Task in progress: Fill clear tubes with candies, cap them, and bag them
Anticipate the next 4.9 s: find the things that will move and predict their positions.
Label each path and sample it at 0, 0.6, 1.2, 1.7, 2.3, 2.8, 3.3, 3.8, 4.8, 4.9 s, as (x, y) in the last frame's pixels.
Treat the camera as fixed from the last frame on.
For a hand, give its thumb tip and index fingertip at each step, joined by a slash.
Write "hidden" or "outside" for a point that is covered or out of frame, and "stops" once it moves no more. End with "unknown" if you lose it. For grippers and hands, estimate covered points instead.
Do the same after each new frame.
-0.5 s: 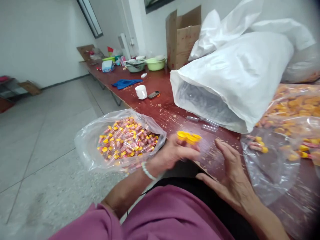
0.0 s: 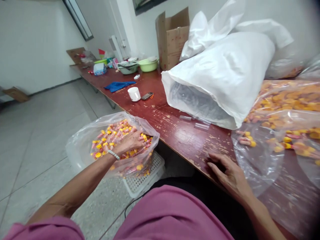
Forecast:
bunch of clear tubes: (199, 124) (199, 124) (200, 126) (209, 127) (212, 131) (209, 132) (200, 129) (185, 123) (201, 128) (202, 129)
right hand: (210, 163)/(208, 156) (211, 143)/(210, 134) (205, 133)/(203, 127) (213, 134)/(210, 127) (219, 132)/(219, 125) (212, 135)/(211, 129) (208, 131)/(203, 128) (196, 115)/(193, 112) (205, 133)/(207, 125) (205, 135)/(208, 126)

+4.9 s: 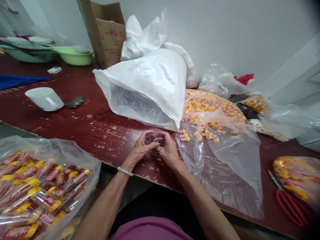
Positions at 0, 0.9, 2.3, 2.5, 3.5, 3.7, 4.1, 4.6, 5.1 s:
bunch of clear tubes: (153, 139) (149, 139) (169, 150) (169, 149) (167, 146) (168, 147) (169, 148) (167, 147) (168, 149)
candy with yellow cap: hidden hidden (183, 147) (178, 147) (173, 143) (174, 144) (174, 144) hidden hidden
left hand: (158, 143)/(155, 133) (157, 144)/(155, 135) (176, 159)/(176, 149) (175, 158)/(176, 149) (174, 153)/(173, 146) (174, 154)/(173, 147) (174, 156)/(175, 148) (173, 154)/(173, 147) (174, 158)/(176, 150)
right hand: (157, 144)/(157, 134) (183, 135)/(183, 130) (176, 150)/(175, 146) (181, 141)/(179, 135) (181, 136)/(182, 130) (177, 142)/(172, 137) (179, 145)/(166, 139) (174, 149)/(166, 145) (173, 144)/(170, 138)

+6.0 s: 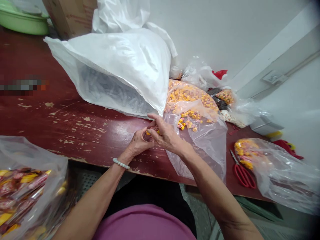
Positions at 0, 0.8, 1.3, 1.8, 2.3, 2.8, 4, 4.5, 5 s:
candy with yellow cap: hidden hidden hidden (187, 127) (163, 133) (161, 134) hidden hidden hidden
right hand: (152, 132)/(146, 117) (141, 115)/(145, 107) (183, 125)/(181, 125) (187, 129)/(185, 126) (165, 135)/(159, 127) (162, 137)/(159, 131) (141, 151)/(147, 130) (182, 115)/(183, 114) unknown

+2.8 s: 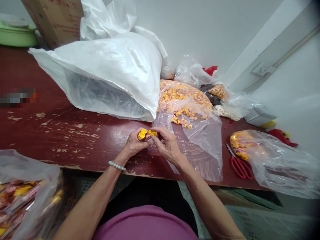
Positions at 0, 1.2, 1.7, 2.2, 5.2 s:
bunch of clear tubes: (144, 135) (137, 135) (140, 135) (141, 133) hidden
left hand: (150, 142)/(148, 136) (145, 141)/(144, 136) (151, 140)/(147, 135) (151, 141)/(147, 134) (132, 109)/(128, 104)
right hand: (154, 136)/(150, 131) (135, 152)/(139, 131) (175, 114)/(176, 113) unknown

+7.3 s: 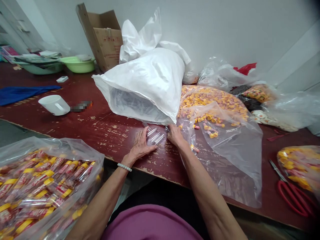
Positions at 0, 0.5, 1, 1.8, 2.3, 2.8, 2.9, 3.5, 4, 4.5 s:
left hand: (155, 146)/(148, 127) (156, 148)/(150, 128) (150, 144)/(147, 129) (154, 146)/(151, 129) (153, 143)/(151, 130) (157, 143)/(153, 130) (157, 143)/(153, 130) (145, 142)/(148, 127) (144, 131)/(151, 127) (145, 131)/(155, 129)
right hand: (169, 132)/(166, 129) (174, 135)/(173, 128) (163, 143)/(157, 137) (161, 147)/(158, 142) (163, 149)/(160, 144) (172, 145)/(172, 142) (169, 145)/(168, 141) (173, 143)/(166, 138) (167, 143)/(161, 140) (161, 145)/(154, 136)

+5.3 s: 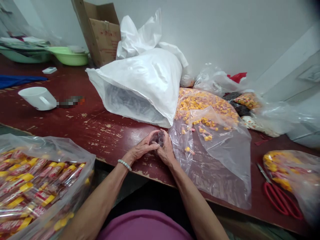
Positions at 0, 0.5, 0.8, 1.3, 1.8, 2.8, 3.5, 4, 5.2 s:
bunch of clear tubes: (158, 139) (159, 143) (161, 144) (163, 143) (164, 146) stops
candy with yellow cap: (189, 150) (189, 150) (189, 150) (189, 150) (189, 150) (203, 150) (174, 147) stops
left hand: (160, 145)/(162, 132) (163, 154)/(164, 135) (162, 151)/(164, 138) (168, 153)/(167, 135) (169, 152)/(168, 141) (168, 154)/(169, 143) stops
right hand: (155, 143)/(162, 130) (154, 159)/(165, 133) (156, 158)/(169, 135) (157, 151)/(172, 133) (158, 156)/(170, 139) (202, 151)/(204, 144) (177, 152)/(172, 147) (175, 151)/(172, 152) (199, 129)/(202, 126)

